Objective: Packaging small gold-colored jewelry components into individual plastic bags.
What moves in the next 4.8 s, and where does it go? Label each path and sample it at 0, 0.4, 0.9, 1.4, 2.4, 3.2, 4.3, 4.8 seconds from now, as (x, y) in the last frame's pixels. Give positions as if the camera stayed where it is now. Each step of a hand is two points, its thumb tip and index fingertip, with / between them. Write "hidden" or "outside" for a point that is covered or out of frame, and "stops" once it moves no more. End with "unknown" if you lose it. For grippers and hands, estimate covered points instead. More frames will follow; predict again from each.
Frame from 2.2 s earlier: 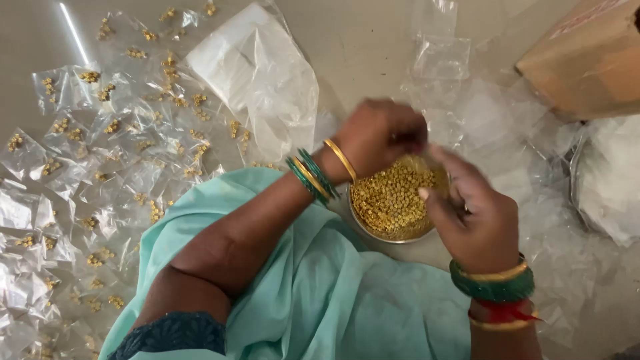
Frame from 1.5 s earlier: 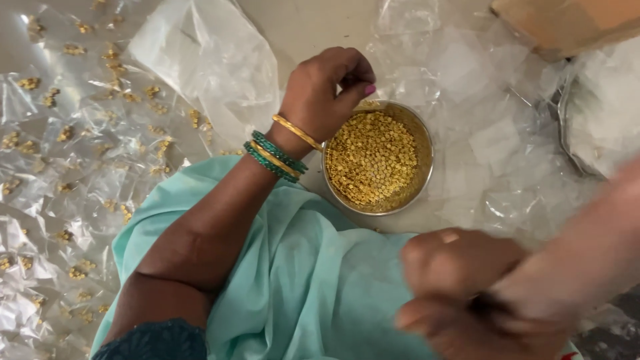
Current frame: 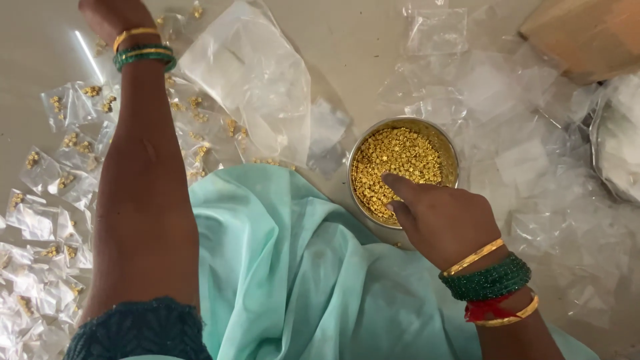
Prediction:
small clear plastic bag: hidden hidden hidden hidden (420, 133) (377, 146) (454, 144) (398, 187)
left hand: outside (213, 73)/(217, 60) (346, 147)/(334, 123) (348, 110)/(338, 107) (404, 148)/(376, 145) (346, 163)/(351, 157) (322, 152)/(321, 151) (399, 165)/(400, 151)
right hand: (394, 206)/(387, 176) (407, 188)/(401, 166) (407, 192)/(390, 167) (402, 183)/(402, 148) (429, 143)/(426, 150) (392, 177)/(408, 122) (465, 149)/(466, 148) (409, 176)/(419, 145)

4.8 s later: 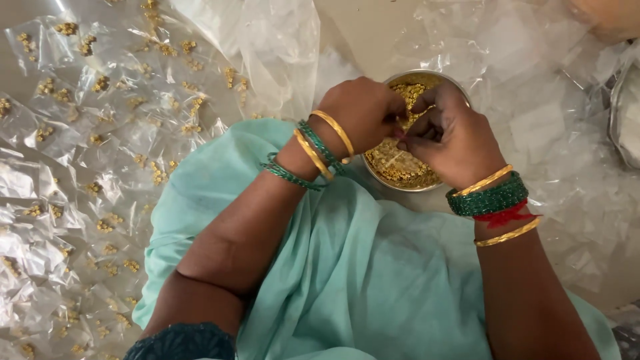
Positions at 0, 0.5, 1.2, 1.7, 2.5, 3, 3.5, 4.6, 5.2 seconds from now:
small clear plastic bag: (394, 152) (386, 145) (392, 129) (374, 100) (367, 102) (360, 101) (367, 103) (362, 96) (363, 94)
pinch of gold beads: hidden hidden hidden hidden hidden (442, 102) (433, 116) (422, 118) (422, 118)
left hand: (396, 129)/(398, 114) (406, 134)/(384, 120) (399, 114)/(398, 107) (383, 79)/(378, 50) (360, 57)/(373, 67) (352, 59)/(361, 71) (361, 59)/(369, 70) (356, 51)/(367, 57) (358, 49)/(371, 54)
right hand: (406, 141)/(418, 107) (416, 137)/(408, 117) (388, 163)/(393, 138) (377, 154)/(370, 109) (372, 156)/(370, 134) (442, 110)/(438, 95) (454, 115)/(427, 93) (446, 98)/(409, 95) (441, 110)/(409, 91)

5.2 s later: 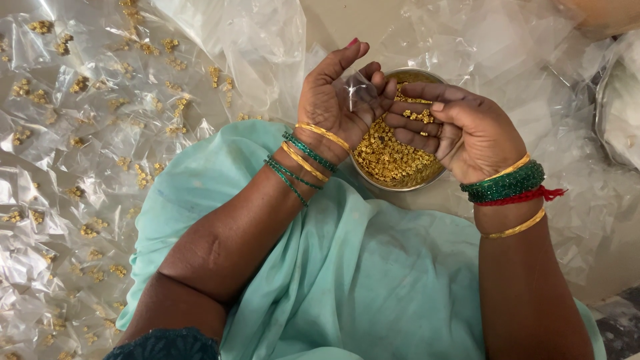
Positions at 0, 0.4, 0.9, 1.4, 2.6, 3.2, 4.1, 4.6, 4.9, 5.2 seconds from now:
small clear plastic bag: (358, 91) (358, 89) (359, 87) (360, 86) (382, 134) (377, 129) (392, 126) hidden hidden hidden
pinch of gold beads: (418, 116) (417, 115) (412, 120) (412, 123) hidden (379, 126) (382, 122) hidden hidden hidden
left hand: (352, 44)/(366, 49) (351, 42)/(365, 47) (355, 38)/(366, 45) (355, 36)/(367, 45) (353, 94)/(383, 112) (355, 96)/(400, 112) (402, 139)/(404, 119) unknown
right hand: (437, 108)/(405, 88) (437, 116)/(405, 90) (425, 112)/(410, 98) (424, 119)/(410, 105) (395, 143)/(383, 125) (400, 144)/(381, 121) (414, 147)/(419, 130) (417, 127)/(418, 104) (430, 127)/(436, 106) (425, 132)/(434, 105)

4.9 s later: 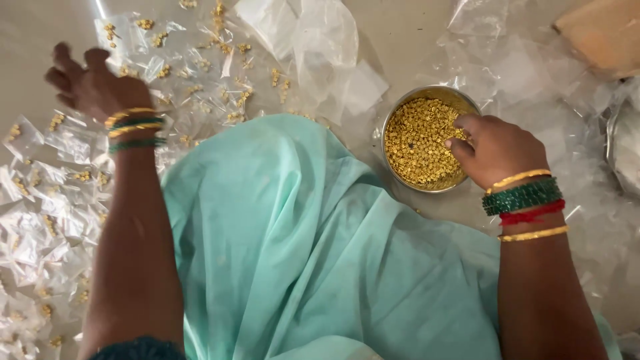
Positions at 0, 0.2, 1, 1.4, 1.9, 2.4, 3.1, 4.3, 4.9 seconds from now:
steel bowl of gold beads: (433, 138) (433, 138) (433, 138) (439, 150) (428, 163) (471, 162) stops
small clear plastic bag: hidden hidden hidden hidden hidden (451, 145) (458, 129) (437, 158) (429, 121)
left hand: (115, 88)/(110, 59) (329, 102)/(331, 91) (362, 146)/(360, 135) (357, 125)/(362, 114) (390, 114)/(383, 117) (438, 128)/(432, 133) (448, 126)/(453, 121) (458, 140)/(432, 144) (433, 85)/(427, 80)
right hand: (452, 141)/(459, 123) (447, 145)/(457, 122) (436, 170)/(439, 152) (412, 188)/(405, 181) (401, 190)/(400, 185) (480, 143)/(479, 118) (474, 130)/(469, 141) (444, 177)/(448, 166) (438, 171)/(429, 132)

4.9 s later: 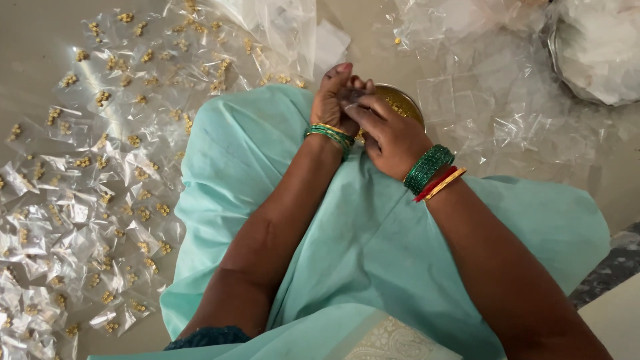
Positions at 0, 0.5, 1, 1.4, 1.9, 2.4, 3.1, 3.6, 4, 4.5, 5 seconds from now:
pinch of gold beads: hidden hidden hidden hidden hidden (398, 107) (392, 111) (386, 110) (386, 116) hidden hidden
left hand: (349, 67)/(346, 65) (342, 60)/(352, 67) (347, 76)/(353, 77) (340, 79)/(346, 78) (340, 72)/(344, 76) (340, 69)/(345, 72) (340, 67)/(346, 73) (340, 68)/(346, 73) (340, 67)/(345, 73) (342, 71)/(349, 78) (353, 89)/(363, 91)
right hand: (368, 139)/(348, 104) (386, 131)/(383, 108) (373, 138)/(364, 133) (400, 119)/(399, 113) (405, 108)/(404, 106) (432, 58)/(384, 85) (410, 105)/(379, 92) (394, 111)/(380, 97) (391, 112)/(377, 103) (384, 118)/(375, 111) (376, 112)/(371, 103)

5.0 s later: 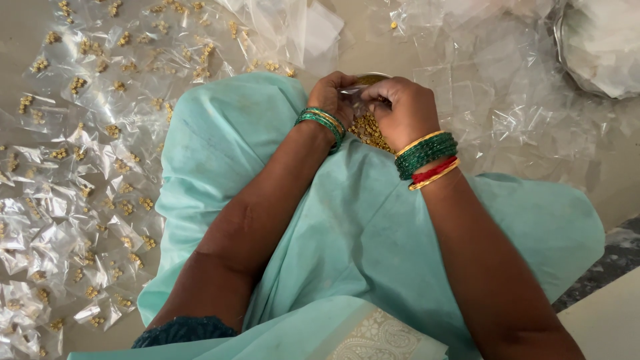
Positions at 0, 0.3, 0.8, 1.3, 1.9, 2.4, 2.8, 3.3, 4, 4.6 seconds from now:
small clear plastic bag: (353, 95) (355, 96) (354, 97) (362, 90) (383, 79) (380, 88) (312, 63) hidden hidden hidden
pinch of gold beads: hidden hidden (348, 98) (358, 97) (367, 83) (367, 91) hidden hidden hidden hidden
left hand: (349, 76)/(360, 78) (350, 79)/(359, 82) (350, 77)/(360, 80) (331, 47)/(375, 81) (382, 92)/(376, 87) (389, 96)/(381, 79) (311, 63)/(312, 50) (145, 272)/(149, 264) (116, 332)/(114, 319) (243, 89)/(225, 83)
right hand: (374, 103)/(367, 93) (379, 102)/(368, 91) (374, 100)/(366, 87) (381, 97)/(377, 87) (400, 79)/(409, 69) (398, 90)/(399, 68) (384, 90)/(386, 77) (384, 95)/(384, 88) (379, 105)/(376, 98) (368, 125)/(363, 108)

